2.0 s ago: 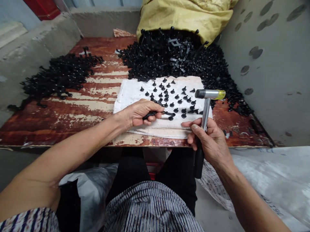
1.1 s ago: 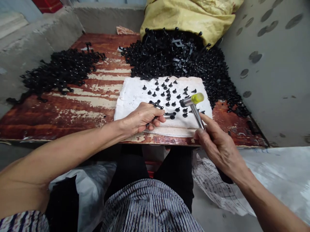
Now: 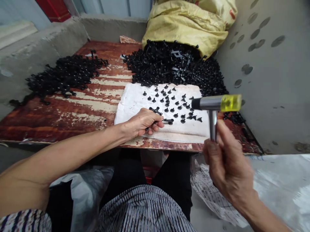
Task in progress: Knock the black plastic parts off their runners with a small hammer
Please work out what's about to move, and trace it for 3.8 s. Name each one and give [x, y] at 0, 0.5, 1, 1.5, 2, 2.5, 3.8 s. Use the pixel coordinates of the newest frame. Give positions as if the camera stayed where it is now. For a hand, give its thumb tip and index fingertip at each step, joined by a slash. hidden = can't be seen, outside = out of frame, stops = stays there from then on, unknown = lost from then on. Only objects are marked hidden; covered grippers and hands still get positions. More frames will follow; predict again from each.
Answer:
small hammer with yellow and black tips: [214, 129] [202, 119] [197, 115] [191, 110] [198, 118] [194, 119] [191, 119]
black plastic runner: [159, 118] [97, 35] [89, 42] stops
black plastic runner: hidden hidden hidden [169, 117] [172, 115] [146, 108] [144, 102]
left hand: [164, 121]/[163, 125] [133, 66]/[133, 66] [140, 68]/[141, 68] [173, 119]/[166, 121] [174, 127]/[170, 132] [152, 104]/[149, 109] [147, 98]/[144, 102]
right hand: [201, 143]/[201, 120] [199, 119]/[199, 115] unknown

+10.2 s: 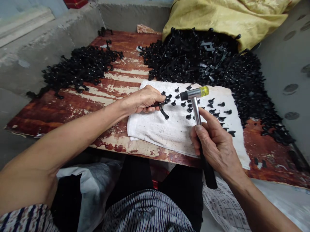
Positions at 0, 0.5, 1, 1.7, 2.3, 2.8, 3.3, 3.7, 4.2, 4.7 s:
small hammer with yellow and black tips: [198, 122] [198, 122] [199, 122] [199, 122] [199, 122] [198, 122] [204, 106] [205, 101] [192, 105] [184, 106]
black plastic runner: [160, 104] [161, 104] [161, 105] [161, 105] [161, 105] [161, 105] [163, 105] [162, 106] [161, 105] [165, 111]
left hand: [166, 99]/[164, 102] [165, 99]/[165, 104] [166, 100]/[164, 106] [168, 100]/[165, 106] [169, 100]/[164, 105] [167, 101]/[164, 106] [168, 101]/[166, 105] [166, 101]/[164, 106] [164, 102]/[162, 106] [167, 108]/[162, 109]
right hand: [197, 125]/[195, 108] [196, 126]/[195, 108] [197, 126]/[195, 108] [197, 125]/[195, 108] [197, 125]/[195, 108] [196, 125]/[195, 108] [199, 115]/[197, 90] [196, 113]/[191, 86] [193, 116]/[184, 92] [173, 102]/[176, 110]

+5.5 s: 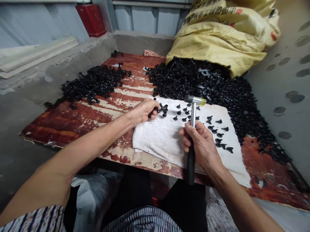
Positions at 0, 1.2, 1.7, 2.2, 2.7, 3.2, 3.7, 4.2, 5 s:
small hammer with yellow and black tips: [193, 127] [194, 125] [194, 125] [197, 109] [189, 115] [204, 137] [208, 138] [209, 138] [205, 138]
black plastic runner: [156, 110] [160, 108] [160, 108] [160, 108] [160, 110] [166, 125] [170, 124] stops
left hand: [160, 109]/[159, 105] [163, 107]/[160, 105] [164, 106]/[160, 104] [164, 106]/[161, 103] [162, 108]/[161, 107] [170, 119]/[168, 124] [172, 118]/[170, 124] [175, 118]/[170, 124] [173, 119]/[167, 123]
right hand: [185, 123]/[188, 128] [187, 124]/[190, 127] [186, 124]/[189, 127] [193, 115]/[191, 96] [187, 121]/[179, 103] [205, 136]/[201, 125] [208, 137]/[205, 127] [207, 137]/[205, 127] [204, 137]/[200, 125]

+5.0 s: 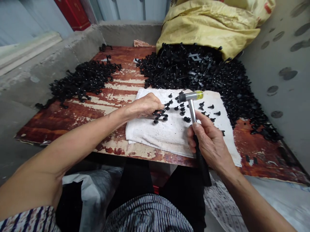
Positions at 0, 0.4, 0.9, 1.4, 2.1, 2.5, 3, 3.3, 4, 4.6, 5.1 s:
small hammer with yellow and black tips: [194, 123] [189, 114] [188, 115] [198, 119] [205, 126] [202, 127] [203, 126] [202, 127] [201, 126] [198, 114] [198, 113]
black plastic runner: [160, 113] [161, 114] [159, 114] [172, 119] [171, 114] stops
left hand: [164, 108]/[157, 113] [163, 109]/[158, 112] [161, 110]/[157, 114] [165, 108]/[158, 117] [174, 108]/[171, 114] [171, 110]/[171, 115] [172, 110]/[170, 115] [173, 110]/[171, 115] [173, 111]/[168, 115] stops
right hand: [192, 123]/[190, 111] [191, 123]/[183, 102] [189, 122]/[182, 107] [187, 116]/[189, 123] [195, 123]/[196, 129] [194, 125]/[194, 131] [194, 125]/[195, 130] [194, 125]/[194, 130] [195, 125]/[192, 128] [201, 121]/[191, 101] [202, 120]/[190, 104]

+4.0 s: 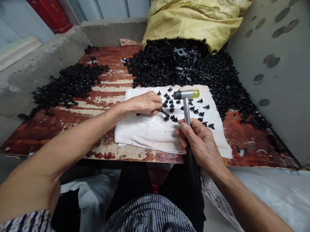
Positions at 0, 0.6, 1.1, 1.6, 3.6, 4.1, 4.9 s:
small hammer with yellow and black tips: [187, 122] [184, 111] [185, 109] [233, 112] hidden [237, 110] [226, 115]
black plastic runner: [159, 110] [159, 111] [159, 111] hidden [99, 83] stops
left hand: [162, 109]/[156, 114] [161, 110]/[155, 113] [161, 111]/[156, 114] [114, 70]/[112, 62] [152, 103]/[159, 104] [147, 80]/[152, 81] [161, 111]/[162, 103]
right hand: [181, 122]/[180, 125] [187, 117]/[176, 97] [189, 116]/[176, 100] [230, 111]/[225, 109] unknown

